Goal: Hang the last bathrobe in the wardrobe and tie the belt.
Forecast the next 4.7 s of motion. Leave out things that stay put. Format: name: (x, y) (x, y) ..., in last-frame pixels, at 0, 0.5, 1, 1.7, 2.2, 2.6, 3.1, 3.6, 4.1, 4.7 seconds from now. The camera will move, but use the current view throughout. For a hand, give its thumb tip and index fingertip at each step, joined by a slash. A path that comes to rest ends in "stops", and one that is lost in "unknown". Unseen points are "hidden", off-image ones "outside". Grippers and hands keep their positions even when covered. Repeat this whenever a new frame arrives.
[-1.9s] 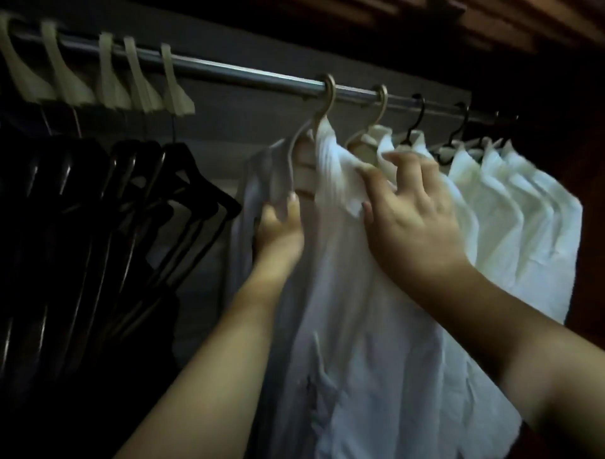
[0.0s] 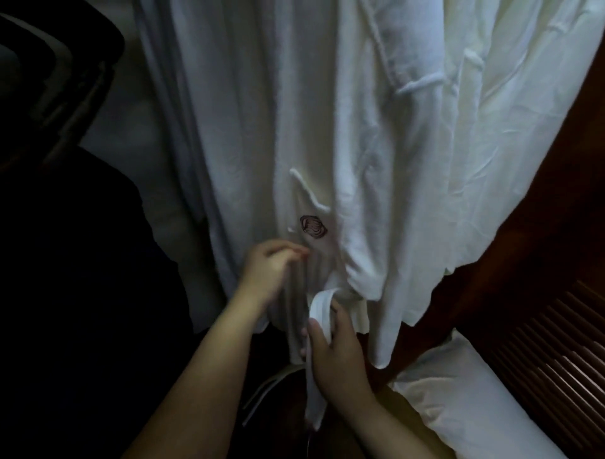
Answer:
white bathrobe on hanger: (302, 161) (307, 150) (304, 158) (301, 174) (305, 170) (306, 176) (290, 172) (279, 172) (288, 166) (297, 192)
white bathrobe belt: (320, 317) (304, 289) (300, 287) (330, 282) (337, 280) (245, 304) (239, 342) (250, 363) (306, 351) (338, 359)
right hand: (315, 320)/(325, 297) (295, 293)/(304, 294) (294, 306)/(301, 290) (313, 306)/(319, 293) (322, 309)/(328, 297) (329, 299)/(339, 291) (332, 351)/(341, 356) (305, 398)/(319, 411) (293, 412)/(287, 439) (395, 400)/(382, 392)

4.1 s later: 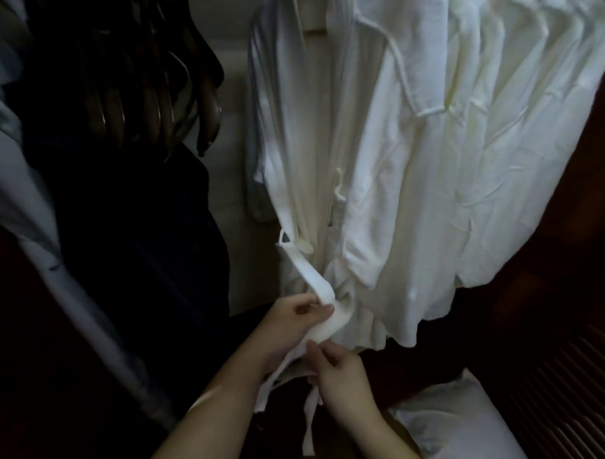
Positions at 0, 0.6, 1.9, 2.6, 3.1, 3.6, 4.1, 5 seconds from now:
white bathrobe on hanger: (336, 166) (338, 187) (329, 171) (335, 172) (334, 167) (336, 177) (337, 186) (339, 174)
white bathrobe belt: (326, 303) (349, 321) (310, 294) (323, 309) (303, 296) (290, 297) (298, 305) (321, 284)
left hand: (331, 302)/(330, 313) (352, 305)/(356, 317) (305, 303)/(313, 297) (309, 309)/(312, 310) (286, 277)/(298, 277) (271, 270)/(281, 276) (283, 279)/(287, 282) (312, 260)/(315, 262)
right hand: (310, 345)/(303, 362) (392, 377)/(382, 369) (324, 317)/(322, 327) (344, 372)/(361, 339) (300, 332)/(296, 323) (311, 346)/(308, 353) (391, 439)/(408, 425) (322, 303)/(323, 301)

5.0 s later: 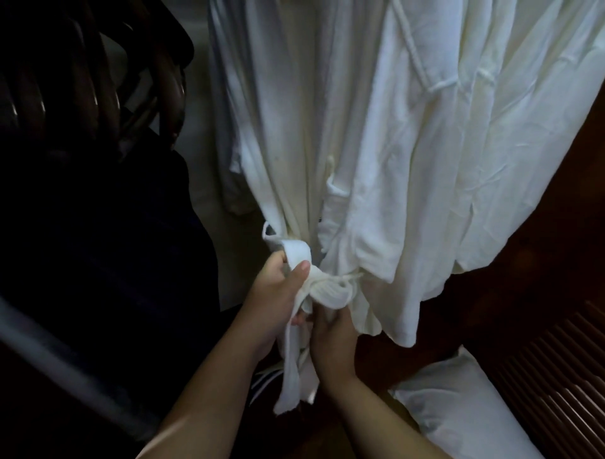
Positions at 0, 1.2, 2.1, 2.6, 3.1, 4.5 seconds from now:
white bathrobe on hanger: (331, 161) (327, 149) (343, 143) (335, 151) (338, 152) (319, 137)
white bathrobe belt: (317, 284) (287, 253) (290, 235) (286, 229) (293, 231) (247, 228)
left hand: (305, 260)/(308, 261) (281, 243)/(281, 230) (261, 191)/(262, 192) (268, 194)/(260, 196) (236, 370)/(231, 380) (356, 155)/(327, 143)
right hand: (318, 302)/(319, 299) (293, 285)/(284, 286) (305, 272)/(301, 270) unknown

